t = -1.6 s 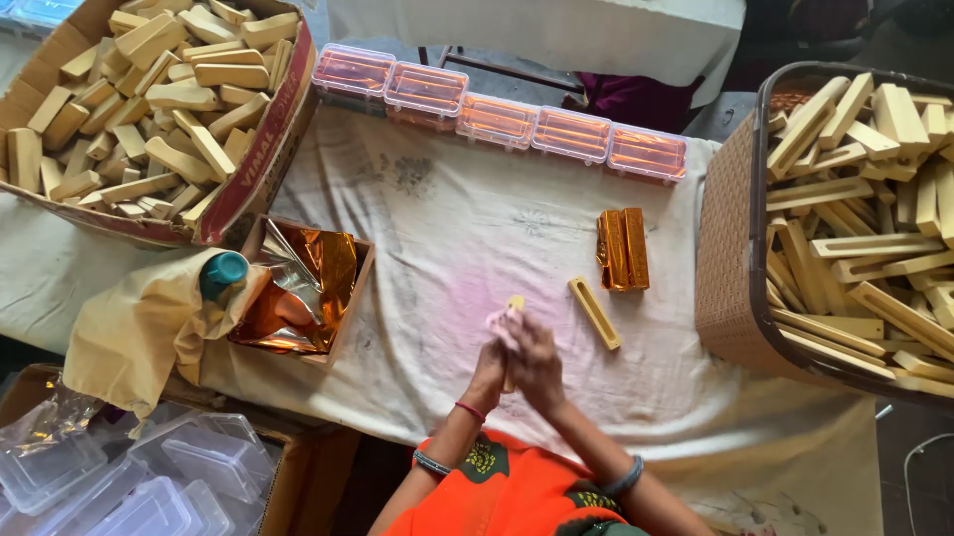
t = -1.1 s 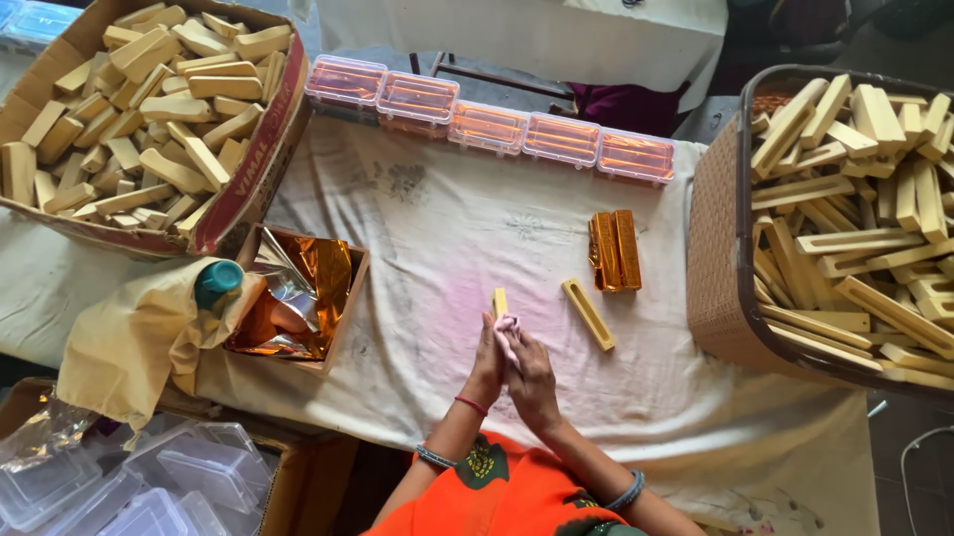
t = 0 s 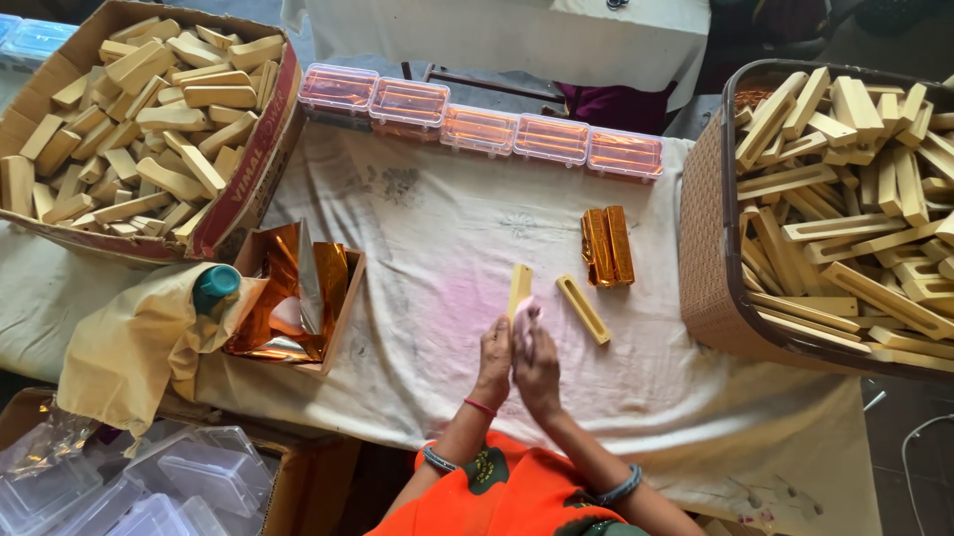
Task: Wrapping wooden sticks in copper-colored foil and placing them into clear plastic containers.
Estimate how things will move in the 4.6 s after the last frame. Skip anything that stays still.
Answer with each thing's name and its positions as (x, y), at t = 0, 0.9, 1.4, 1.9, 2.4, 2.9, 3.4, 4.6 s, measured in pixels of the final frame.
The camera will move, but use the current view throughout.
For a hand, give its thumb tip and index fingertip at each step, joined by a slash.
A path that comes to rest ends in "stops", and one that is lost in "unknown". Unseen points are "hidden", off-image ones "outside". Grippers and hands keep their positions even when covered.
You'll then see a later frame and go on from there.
slotted wooden stick: (517, 301) (524, 350) (492, 326) (506, 334) (507, 335) (513, 349) (499, 303) (503, 274)
slotted wooden stick: (583, 308) (583, 308) (583, 308) (583, 308) (583, 308) (583, 308) (583, 308) (549, 336)
pink cloth: (526, 320) (536, 302) (548, 332) (522, 325) (519, 339) (514, 304) (558, 390) (584, 338)
left hand: (504, 316)/(526, 313) (515, 323)/(536, 341) (488, 319)/(515, 319) (499, 324)/(518, 330) (497, 323)/(514, 330) (502, 328)/(525, 345) (503, 298)/(501, 306) (518, 364)/(518, 351)
right hand: (517, 338)/(528, 317) (530, 318)/(530, 296) (553, 345)/(544, 334) (524, 338)/(516, 333) (528, 356)/(514, 343) (513, 311)/(516, 303) (553, 387)/(550, 386) (592, 353)/(589, 341)

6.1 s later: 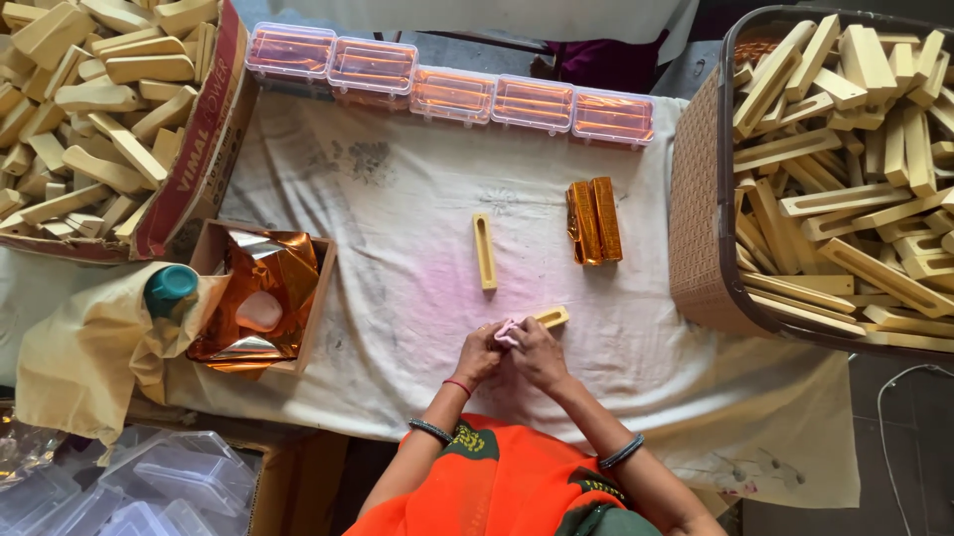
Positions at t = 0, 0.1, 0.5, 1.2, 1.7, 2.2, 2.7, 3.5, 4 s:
slotted wooden stick: (534, 323) (523, 317) (526, 312) (513, 316) (509, 317) (504, 313) (510, 309) (496, 322) (509, 335)
pink cloth: (508, 333) (533, 326) (503, 323) (509, 312) (541, 291) (515, 300) (487, 328) (481, 355) (522, 308)
left hand: (508, 342)/(511, 320) (506, 329)/(511, 320) (490, 317)/(507, 331) (477, 313)/(490, 339) (479, 313)/(495, 331) (485, 320)/(490, 337) (483, 320)/(499, 332) (455, 313)/(497, 317) (512, 332)/(520, 342)
right hand: (515, 345)/(506, 335) (544, 321)/(535, 308) (506, 342)/(496, 321) (497, 341)/(505, 309) (545, 310)/(537, 285) (514, 316)/(502, 296) (494, 356)/(481, 329) (487, 381)/(473, 366) (520, 330)/(514, 309)

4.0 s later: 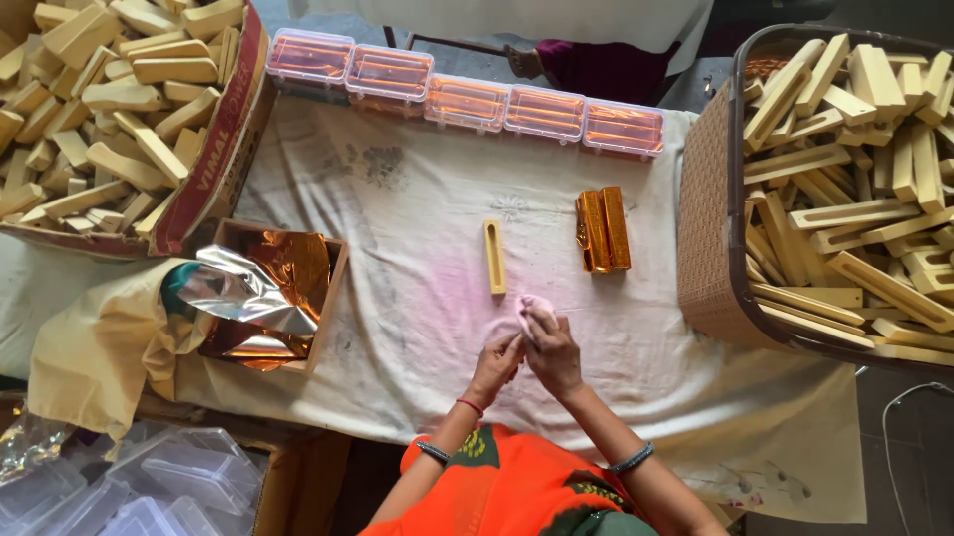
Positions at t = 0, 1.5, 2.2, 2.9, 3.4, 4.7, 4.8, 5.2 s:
pink cloth: (532, 311) (548, 333) (567, 324) (537, 314) (557, 301) (529, 307) (538, 294) (537, 298)
left hand: (521, 336)/(528, 347) (512, 349)/(517, 328) (511, 347)/(508, 328) (506, 353)/(502, 321) (491, 327)/(505, 325) stops
right hand: (530, 333)/(525, 312) (536, 330)/(539, 327) (578, 315)/(570, 303) (529, 333)/(519, 321) (547, 308)/(548, 298) (520, 328)/(516, 305) (533, 317)/(531, 293) (530, 312)/(527, 293)

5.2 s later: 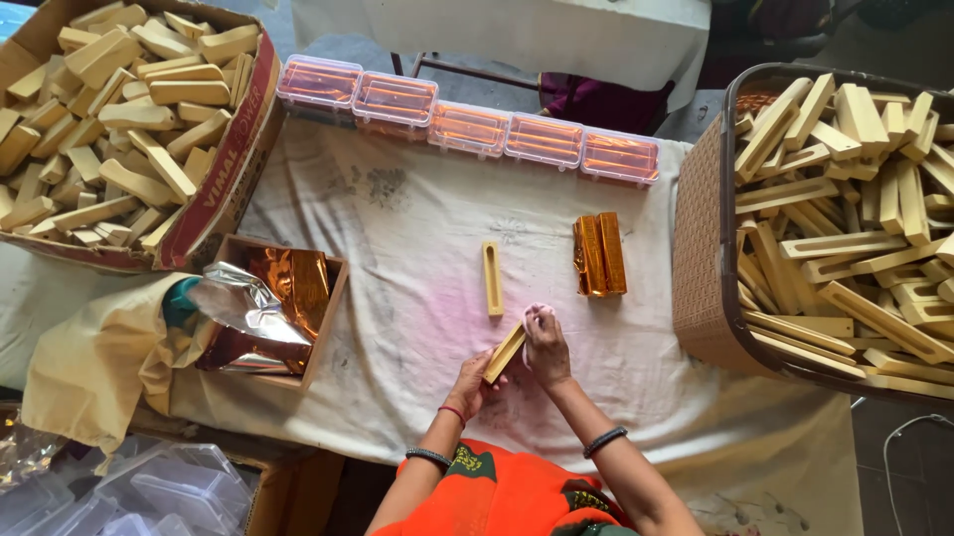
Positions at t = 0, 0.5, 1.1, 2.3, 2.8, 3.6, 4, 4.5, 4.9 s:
slotted wooden stick: (507, 350) (510, 348) (507, 342) (524, 346) (530, 337) (523, 325) (532, 361) (525, 328) (491, 326)
pink cloth: (537, 317) (538, 318) (500, 368) (552, 328) (536, 375) (522, 351) (555, 324) (542, 316) (515, 379)
left hand: (490, 348)/(504, 345) (495, 348)/(508, 345) (488, 340)/(508, 343) (518, 345)/(532, 348) (526, 345)/(527, 334) (501, 325)/(523, 341) (522, 345)/(533, 379) (517, 333)/(531, 342) (494, 321)/(503, 328)
right hand: (530, 331)/(526, 313) (530, 336)/(529, 326) (493, 383)/(490, 373) (549, 349)/(543, 329) (537, 354)/(541, 329) (521, 374)/(518, 351) (551, 312)/(549, 305) (532, 333)/(538, 320) (513, 395)/(515, 387)

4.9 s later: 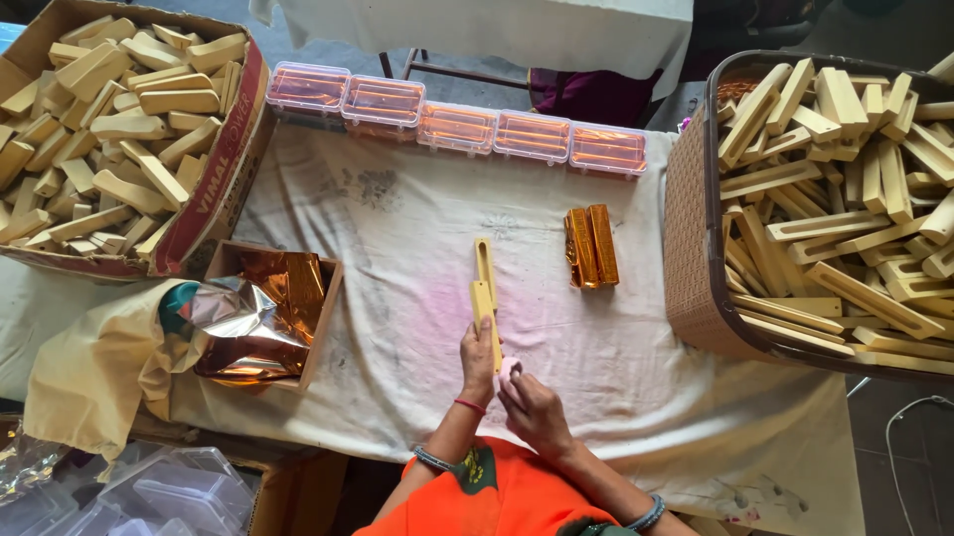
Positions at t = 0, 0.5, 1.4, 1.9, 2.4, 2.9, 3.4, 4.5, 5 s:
slotted wooden stick: (484, 266) (484, 266) (484, 266) (484, 266) (484, 266) (497, 291) (479, 312) (482, 312) (511, 305)
slotted wooden stick: (486, 323) (514, 342) (490, 349) (505, 364) (525, 373) (557, 381) (508, 311) (499, 308) (520, 300)
pink cloth: (508, 374) (526, 394) (550, 391) (653, 361) stops
left hand: (488, 318)/(498, 325) (519, 332)/(513, 318) (481, 319)/(497, 329) (496, 335)/(504, 335) (503, 332)/(495, 327) (486, 314)/(488, 300) (477, 333)/(473, 301) (476, 333)/(475, 301) (475, 339)/(475, 312)
right hand: (509, 391)/(511, 382) (510, 382)/(515, 377) (540, 384)/(534, 371) (570, 367)/(570, 356) (528, 388)/(523, 391) (558, 402)/(561, 400) (540, 334)/(548, 316) (531, 334)/(529, 309) (544, 322)/(553, 311)

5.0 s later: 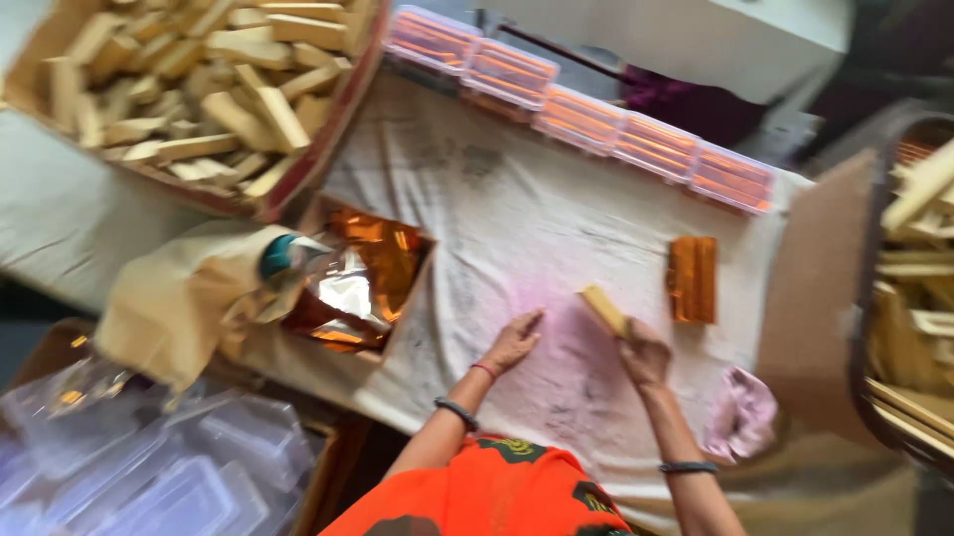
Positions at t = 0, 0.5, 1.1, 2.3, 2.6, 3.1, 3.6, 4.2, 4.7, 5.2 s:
slotted wooden stick: (601, 316) (619, 318) (618, 317) (619, 326) stops
slotted wooden stick: (607, 311) (627, 311) (624, 312) (625, 322) stops
copper foil sheet: hidden hidden (336, 264) (371, 271) (372, 266) (389, 265) (409, 305) (506, 324) (534, 323) (525, 334)
left hand: (539, 335)/(543, 308) (433, 305)/(435, 297) (338, 277)/(336, 287) (405, 303)/(400, 300) (411, 313)/(408, 308) (371, 299)/(348, 273) (380, 292)/(355, 270) (383, 280)/(360, 259) (520, 324)/(519, 303) (558, 346)/(559, 308)
right hand: (615, 334)/(626, 326) (629, 338)/(646, 317) (627, 338)/(644, 317) (383, 297)/(406, 284) (400, 286)/(404, 284) (424, 277)/(431, 279) (460, 307)/(461, 310) (573, 320)/(564, 318) (586, 324)/(582, 327) (574, 326)/(568, 324)

